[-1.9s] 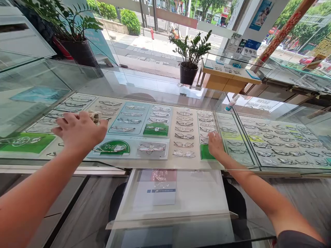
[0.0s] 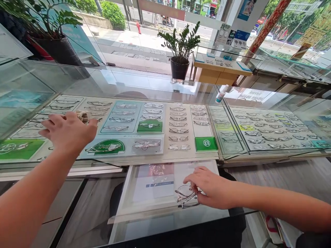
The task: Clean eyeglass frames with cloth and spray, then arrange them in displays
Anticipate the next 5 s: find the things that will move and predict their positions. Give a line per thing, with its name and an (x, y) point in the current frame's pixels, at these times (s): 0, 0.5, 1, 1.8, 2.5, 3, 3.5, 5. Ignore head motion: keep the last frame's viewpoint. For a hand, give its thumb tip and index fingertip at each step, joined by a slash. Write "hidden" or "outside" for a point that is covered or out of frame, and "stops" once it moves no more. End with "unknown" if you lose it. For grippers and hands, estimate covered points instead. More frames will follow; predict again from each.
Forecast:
bunch of thin metal eyeglasses: (187, 196) (207, 133) (209, 132) (215, 132) stops
bunch of dark and pink eyeglasses: (201, 121) (201, 121) (201, 121) (201, 121) (200, 121) (198, 119) hidden (210, 116)
left hand: (93, 119)/(72, 118) (93, 119)/(73, 117) (93, 120)/(73, 117) (183, 194)/(189, 199) (199, 124)/(199, 123) (201, 122)/(200, 122) unknown
right hand: (200, 193)/(184, 185) (215, 136)/(206, 128) (216, 134)/(209, 126) (234, 122)/(237, 114) (232, 120)/(235, 113) stops

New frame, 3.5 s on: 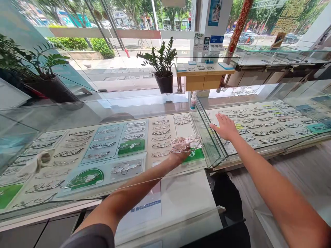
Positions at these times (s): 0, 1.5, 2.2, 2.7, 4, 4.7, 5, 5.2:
bunch of dark wire eyeglasses: (182, 120) (182, 120) (182, 120) (181, 122) (187, 154) (200, 131) (186, 101) (185, 106)

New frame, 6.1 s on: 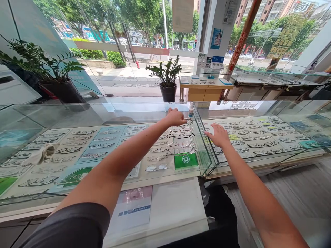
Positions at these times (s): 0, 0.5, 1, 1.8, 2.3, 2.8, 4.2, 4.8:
bunch of silver eyeglasses: (157, 163) (158, 165) (158, 166) (160, 163) (163, 198) (152, 178) (149, 151) (149, 151)
left hand: (186, 121)/(181, 123) (185, 155)/(178, 160) (156, 175)/(157, 172) (158, 168)/(159, 169) (155, 204)/(154, 204) (142, 183)/(137, 188) (164, 189)/(160, 193) (163, 152)/(163, 150)

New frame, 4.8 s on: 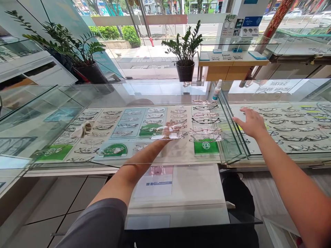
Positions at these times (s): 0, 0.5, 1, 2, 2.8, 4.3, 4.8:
bunch of brown-rimmed eyeglasses: (176, 127) (179, 140) (188, 220) (175, 117) (175, 121) (171, 119) (171, 119)
left hand: (182, 134)/(182, 132) (184, 145)/(184, 142) (171, 223)/(173, 219) (174, 118)/(172, 118) (172, 120)/(171, 122) unknown

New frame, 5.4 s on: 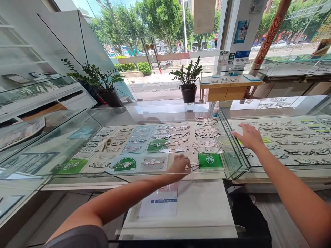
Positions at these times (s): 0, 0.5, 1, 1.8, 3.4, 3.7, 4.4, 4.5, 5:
bunch of black-rimmed eyeglasses: (188, 167) (191, 194) (179, 115) (179, 123) stops
thin dark metal eyeglasses: hidden hidden hidden hidden hidden hidden (181, 155) (186, 165) (189, 184)
left hand: (191, 170)/(190, 169) (183, 194)/(182, 193) (179, 117)/(177, 118) (179, 123)/(178, 124) unknown

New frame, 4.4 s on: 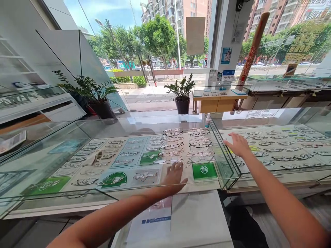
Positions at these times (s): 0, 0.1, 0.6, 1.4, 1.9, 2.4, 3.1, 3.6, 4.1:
thin dark metal eyeglasses: (176, 166) (181, 176) (184, 193) (174, 128) stops
round thin-rimmed eyeglasses: (146, 176) (146, 176) (146, 176) (146, 176) (146, 176) (146, 176) (143, 178) (105, 238) (129, 180)
left hand: (187, 181)/(187, 165) (187, 194)/(187, 177) (177, 217)/(182, 200) (181, 122)/(176, 129) (177, 127)/(175, 128) (122, 160)/(121, 150) (97, 158)/(102, 150) (89, 156)/(93, 151) (90, 159)/(93, 155)
right hand: (225, 140)/(229, 135) (225, 140)/(229, 135) (225, 139)/(229, 135) (225, 139)/(229, 135) (226, 140)/(230, 136) (196, 167)/(194, 166) (149, 187)/(149, 180) outside/(123, 247) (132, 176)/(138, 171)

